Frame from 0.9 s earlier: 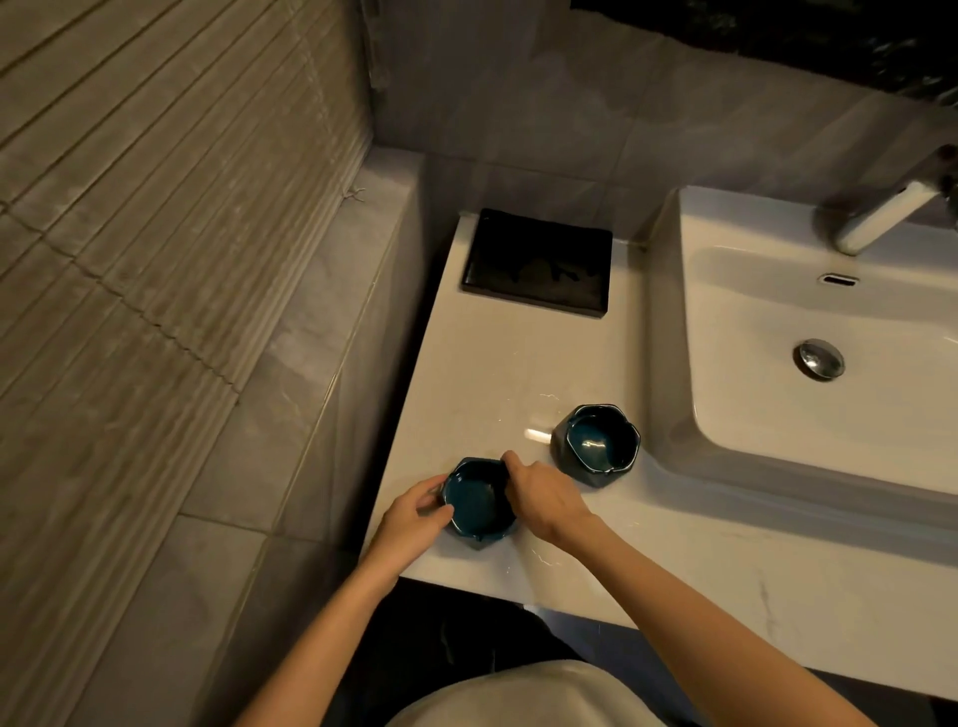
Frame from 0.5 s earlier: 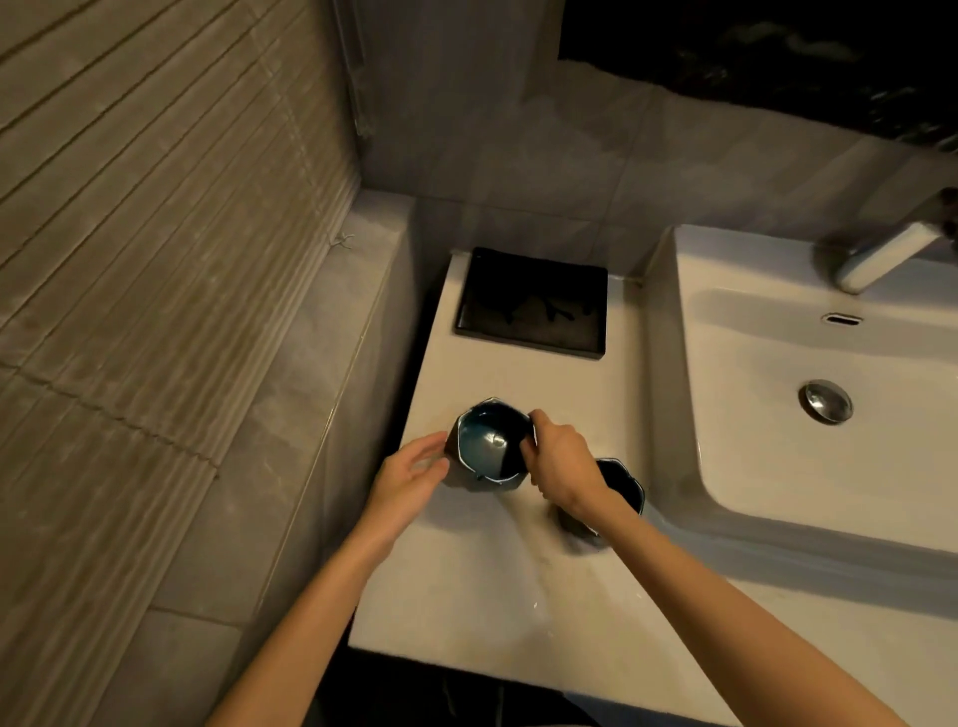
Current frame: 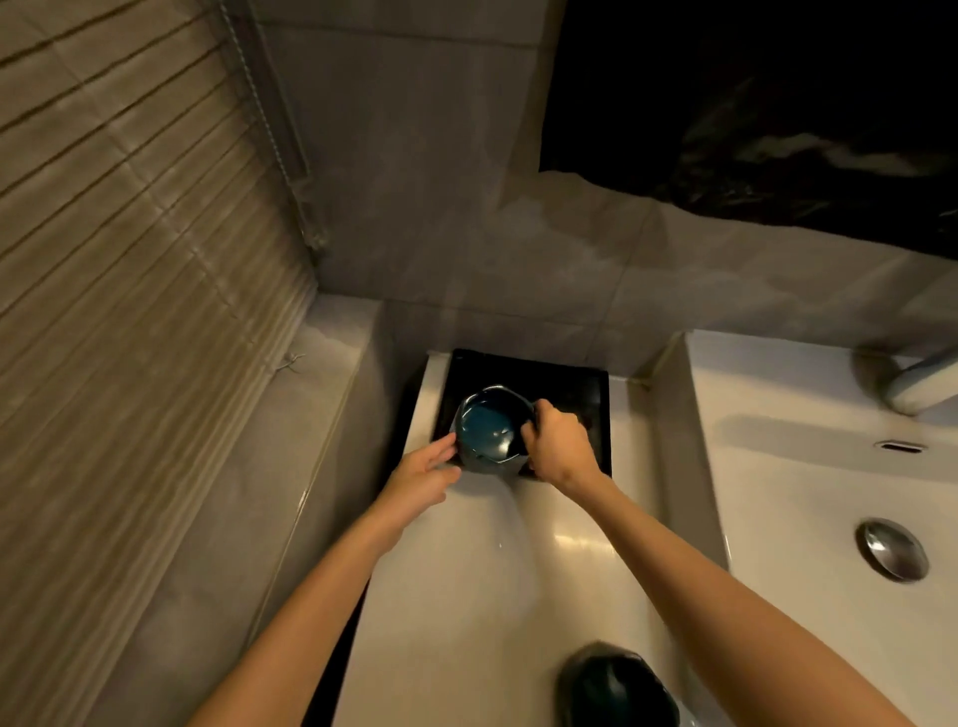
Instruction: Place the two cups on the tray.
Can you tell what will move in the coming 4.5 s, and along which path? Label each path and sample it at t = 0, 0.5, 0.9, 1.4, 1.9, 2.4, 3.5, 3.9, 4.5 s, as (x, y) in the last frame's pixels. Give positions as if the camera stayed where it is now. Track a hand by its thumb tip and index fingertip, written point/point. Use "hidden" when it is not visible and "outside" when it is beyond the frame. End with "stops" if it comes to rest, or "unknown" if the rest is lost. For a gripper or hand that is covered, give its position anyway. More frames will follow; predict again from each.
dark teal faceted cup: (493, 430) (490, 389) stops
dark teal faceted cup: (617, 691) (617, 691) (617, 691) (617, 691) (617, 691) (609, 702) (566, 422) (562, 404) (563, 395)
left hand: (457, 466)/(452, 427) (468, 428)/(455, 388) (466, 420)/(452, 378) (465, 451)/(465, 409) (542, 712)/(543, 645) outside/(583, 684) (547, 467)/(536, 426) (556, 446)/(539, 410) (562, 440)/(544, 409)
right hand: (525, 420)/(530, 424) (521, 383)/(525, 394) (511, 370)/(516, 384) (555, 458)/(550, 440) outside/(663, 684) outside/(658, 723) (616, 423)/(607, 401) (605, 400)/(597, 375) (590, 370)/(590, 358)

